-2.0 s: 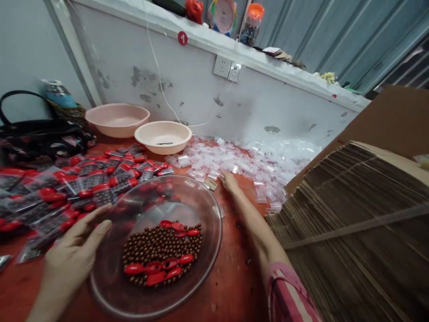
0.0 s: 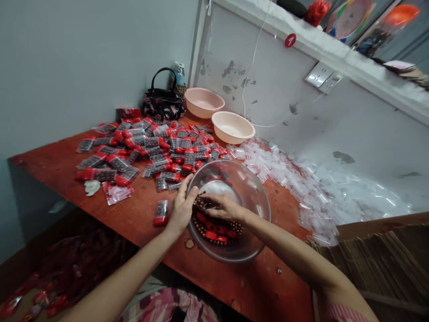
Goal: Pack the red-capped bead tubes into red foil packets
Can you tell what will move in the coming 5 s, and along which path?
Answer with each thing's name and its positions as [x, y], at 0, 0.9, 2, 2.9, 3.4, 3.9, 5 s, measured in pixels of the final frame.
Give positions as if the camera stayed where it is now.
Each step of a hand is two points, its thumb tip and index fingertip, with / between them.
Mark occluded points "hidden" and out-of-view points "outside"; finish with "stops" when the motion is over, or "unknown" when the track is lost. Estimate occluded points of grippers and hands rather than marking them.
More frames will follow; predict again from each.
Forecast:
clear bead tube: [204, 204] [226, 201] [219, 195] [217, 197] [220, 201] [222, 204] [226, 204]
red tube cap: hidden hidden hidden [228, 194] [241, 191] [228, 200] [233, 203]
left hand: [195, 187]/[192, 174] [230, 203]/[230, 197] [226, 197]/[225, 188] [227, 195]/[225, 190] [230, 203]/[231, 197] [228, 208]/[233, 198] [232, 210]/[238, 201]
right hand: [207, 213]/[198, 199] [243, 209]/[238, 191] [236, 200]/[234, 190] [238, 196]/[236, 194] [245, 198]/[241, 191] [237, 208]/[233, 202] [245, 207]/[239, 197]

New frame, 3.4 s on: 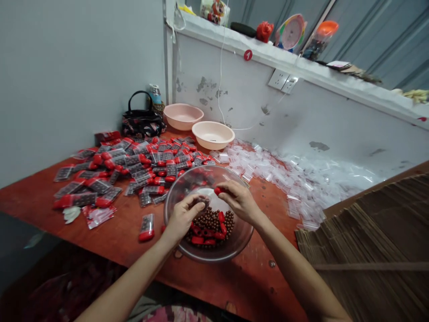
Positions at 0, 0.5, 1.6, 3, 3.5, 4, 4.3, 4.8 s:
clear bead tube: [200, 204] [202, 207] [205, 205] hidden hidden hidden hidden [164, 215]
clear bead tube: hidden hidden hidden hidden [254, 202] [259, 205] [258, 206] [260, 209]
red tube cap: [218, 191] [207, 202] [212, 204] hidden hidden hidden hidden [160, 221]
left hand: [205, 203]/[207, 198] [204, 208]/[209, 198] [207, 209]/[212, 200] [179, 184]/[176, 173] unknown
right hand: [218, 196]/[214, 190] [211, 206]/[207, 202] [217, 204]/[213, 196] [251, 180]/[249, 178] [251, 205]/[251, 201] [257, 208]/[261, 203] [263, 209]/[256, 199] [264, 214]/[262, 211]

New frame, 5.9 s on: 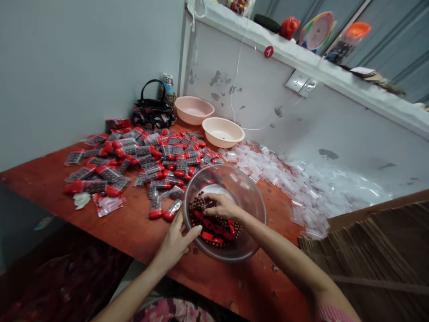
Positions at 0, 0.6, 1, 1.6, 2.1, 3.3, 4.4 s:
clear bead tube: [204, 202] [219, 200] [224, 205] [223, 210] [213, 201] [213, 200] [214, 195]
red tube cap: hidden hidden hidden hidden hidden [236, 197] [222, 194]
left hand: [197, 225]/[188, 201] [218, 201]/[222, 192] [222, 210]/[225, 200] [222, 215]/[228, 207] [215, 201]/[216, 192] [216, 202]/[218, 197] [217, 200]/[217, 190]
right hand: [204, 213]/[198, 201] [224, 206]/[223, 197] [231, 207]/[224, 206] [232, 214]/[225, 215] [211, 221]/[215, 217] [232, 204]/[233, 196] [241, 210]/[240, 202]

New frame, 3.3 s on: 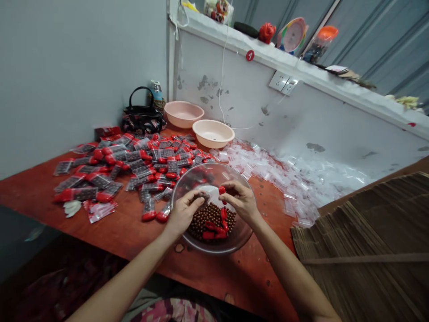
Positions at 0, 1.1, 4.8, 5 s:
clear bead tube: hidden hidden [236, 171] [220, 189]
red tube cap: [222, 191] [209, 190] hidden hidden
right hand: [218, 198]/[220, 190] [228, 202]/[226, 195] [244, 178]/[244, 178] [230, 196]/[228, 193]

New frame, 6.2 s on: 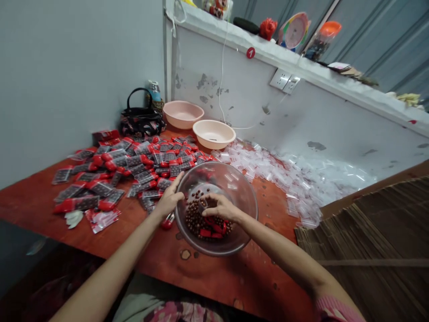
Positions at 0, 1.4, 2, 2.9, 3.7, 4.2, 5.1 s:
clear bead tube: [203, 207] [212, 194] [208, 193] [220, 206] [220, 206] [223, 205] [218, 201]
red tube cap: hidden hidden [226, 201] [240, 205] [238, 204] [238, 206] hidden
left hand: [185, 195]/[183, 171] [215, 197]/[216, 191] [212, 197]/[211, 191] [221, 209]/[223, 200] [217, 208]/[221, 198] [218, 206]/[223, 198] [216, 203]/[218, 194]
right hand: [203, 215]/[200, 201] [216, 222]/[216, 214] [226, 205]/[225, 201] [232, 209]/[230, 197] [233, 206]/[225, 200] [234, 209]/[225, 200] [235, 208]/[229, 203]

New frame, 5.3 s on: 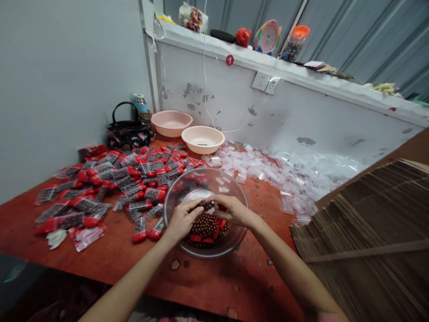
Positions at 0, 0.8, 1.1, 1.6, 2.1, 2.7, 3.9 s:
clear bead tube: [206, 207] [199, 200] [196, 200] [197, 203] [200, 206] [200, 213] [201, 217]
red tube cap: hidden [211, 200] [205, 204] [204, 208] [204, 199] [205, 211] [208, 213]
left hand: [202, 207]/[206, 199] [202, 203]/[202, 196] [201, 204]/[200, 195] [196, 207]/[199, 196] [202, 210]/[205, 202] [200, 215]/[206, 207] [200, 219]/[206, 210]
right hand: [217, 211]/[208, 202] [216, 198]/[214, 193] [212, 206]/[207, 198] [208, 215]/[203, 200] [210, 202]/[202, 194] [212, 215]/[202, 204] [208, 209]/[202, 210]

